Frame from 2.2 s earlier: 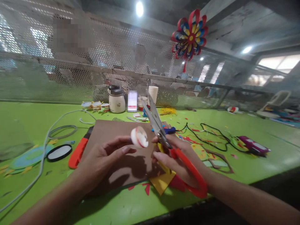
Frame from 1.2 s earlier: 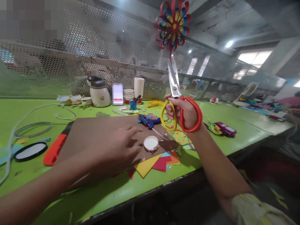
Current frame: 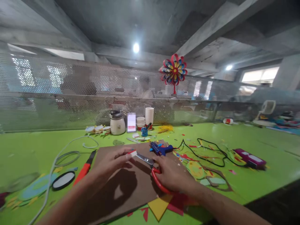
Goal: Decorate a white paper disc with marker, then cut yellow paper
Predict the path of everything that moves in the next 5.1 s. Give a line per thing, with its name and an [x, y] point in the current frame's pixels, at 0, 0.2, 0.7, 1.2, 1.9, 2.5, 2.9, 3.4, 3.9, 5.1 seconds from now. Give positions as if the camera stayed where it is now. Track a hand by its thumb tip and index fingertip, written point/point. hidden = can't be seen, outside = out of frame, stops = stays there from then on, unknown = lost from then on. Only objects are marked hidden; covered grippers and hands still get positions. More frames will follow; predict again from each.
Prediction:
white paper cup base with red stripe: [133, 154] [129, 152] [134, 156] [138, 161] [138, 162] [142, 167] [143, 174] [144, 169] [142, 166] [143, 170]
large scissors with red and yellow handles: [154, 167] [150, 175] [156, 171] stops
left hand: [133, 153]/[138, 154] [130, 151]/[135, 155] [139, 160]/[137, 146] [143, 169]/[140, 154] [141, 161]/[144, 156] [142, 161]/[147, 162] [141, 167]/[152, 172] [142, 163]/[150, 171] [146, 169]/[146, 161] [146, 169]/[147, 161]
right hand: [157, 171]/[152, 165] [154, 181]/[154, 175] [138, 156]/[140, 163] [143, 162]/[145, 168] [151, 165]/[145, 155] [147, 169]/[146, 172] [145, 171]/[148, 175] [148, 167]/[149, 174] [148, 167]/[147, 171] [151, 159]/[153, 163]

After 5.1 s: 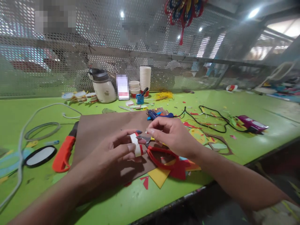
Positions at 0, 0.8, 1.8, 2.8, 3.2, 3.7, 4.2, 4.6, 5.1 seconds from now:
white paper cup base with red stripe: [136, 144] [119, 126] [107, 118] [109, 123] [112, 125] [117, 127] stops
large scissors with red and yellow handles: [153, 149] [153, 149] [156, 137] [156, 136] [160, 137] [165, 138] [166, 138] [167, 138] [167, 136]
left hand: [140, 144]/[141, 133] [120, 128]/[115, 120] [108, 118]/[103, 112] [113, 122]/[109, 113] [117, 126]/[111, 115] [120, 128]/[119, 119] stops
right hand: [148, 132]/[150, 136] [195, 160]/[198, 163] [159, 145]/[153, 138] [169, 146]/[153, 131] [170, 147]/[155, 134] [174, 145]/[157, 135] [176, 144]/[159, 138] [178, 142]/[161, 140] [182, 138]/[163, 135]

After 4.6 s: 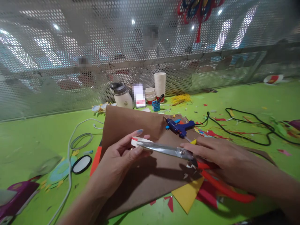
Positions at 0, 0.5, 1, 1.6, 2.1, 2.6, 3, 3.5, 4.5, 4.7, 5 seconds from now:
large scissors with red and yellow handles: [193, 157] [193, 156] [193, 155] [195, 156] [195, 156] [197, 156] [198, 157] [203, 159] [206, 161] [206, 161] [206, 159]
left hand: [143, 145]/[142, 132] [144, 145]/[142, 132] [141, 145]/[139, 129] [142, 146]/[141, 130] [135, 141]/[137, 127] [137, 142]/[138, 129] [138, 141]/[137, 126] [140, 142]/[138, 126] [138, 142]/[137, 129] [138, 144]/[138, 129] [140, 145]/[139, 128]
right hand: [204, 159]/[184, 154] [210, 155]/[186, 150] [209, 156]/[185, 148] [212, 155]/[186, 149] [210, 158]/[185, 147] [214, 158]/[187, 149] [214, 158]/[187, 150] [215, 158]/[187, 152] [216, 159]/[192, 150] [215, 162]/[192, 151] [218, 160]/[192, 148]

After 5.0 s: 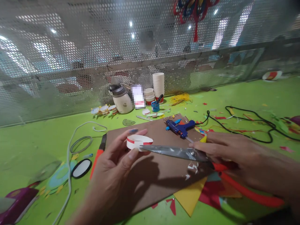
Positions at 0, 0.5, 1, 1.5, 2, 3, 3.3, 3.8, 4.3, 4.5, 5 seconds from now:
white paper cup base with red stripe: [140, 143] [142, 145] [141, 145] [144, 146] [145, 147] [139, 143] [135, 141] [139, 146] [158, 159] [158, 156] [162, 164]
large scissors with red and yellow handles: [208, 159] [209, 160] [209, 160] [207, 160] [208, 160] [202, 146] [200, 142] [200, 139] [177, 143] [177, 143] [166, 145]
left hand: [140, 147]/[138, 130] [142, 147]/[140, 133] [141, 147]/[141, 133] [146, 148]/[143, 137] [146, 149]/[145, 138] [141, 145]/[139, 140] [136, 145]/[131, 143] [141, 153]/[135, 152] [151, 171]/[165, 172] [153, 167]/[163, 168] [156, 157]/[156, 148]

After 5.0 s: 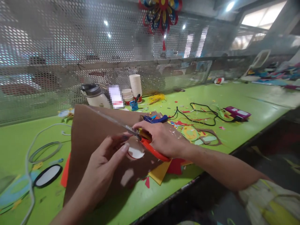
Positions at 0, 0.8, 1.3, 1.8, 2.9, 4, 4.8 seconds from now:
white paper cup base with red stripe: [135, 151] [122, 141] [107, 140] [112, 145] [114, 144] [115, 145] [114, 146]
large scissors with red and yellow handles: [140, 136] [154, 126] [162, 133] [166, 137] [168, 137] stops
left hand: [130, 145]/[131, 139] [119, 143]/[119, 130] [97, 146]/[100, 129] [103, 152]/[105, 133] [112, 151]/[109, 134] [111, 151]/[111, 136] [113, 152]/[113, 136]
right hand: [142, 141]/[132, 130] [147, 132]/[141, 120] [165, 135]/[150, 128] [173, 138]/[153, 133] [171, 136]/[155, 132] [170, 137]/[155, 134] [173, 138]/[157, 136]

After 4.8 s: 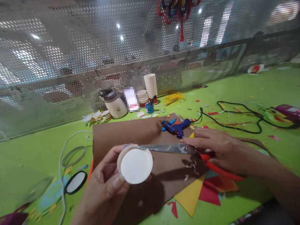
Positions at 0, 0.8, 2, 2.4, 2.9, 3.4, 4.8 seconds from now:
white paper cup base with red stripe: [135, 164] [134, 164] [131, 163] [129, 159] [136, 161] stops
large scissors with red and yellow handles: [197, 152] [197, 151] [199, 152] [196, 145] [198, 152] [198, 154] [196, 152]
left hand: [135, 174]/[133, 150] [128, 165]/[139, 149] [118, 158]/[134, 151] [115, 157]/[128, 150] [130, 165]/[135, 149] [132, 167]/[137, 148] [131, 163]/[136, 147]
right hand: [203, 150]/[182, 147] [199, 150]/[180, 145] [202, 148]/[183, 146] [198, 146]/[182, 141] [199, 152]/[183, 152] [200, 152]/[180, 149] [201, 151]/[183, 149]

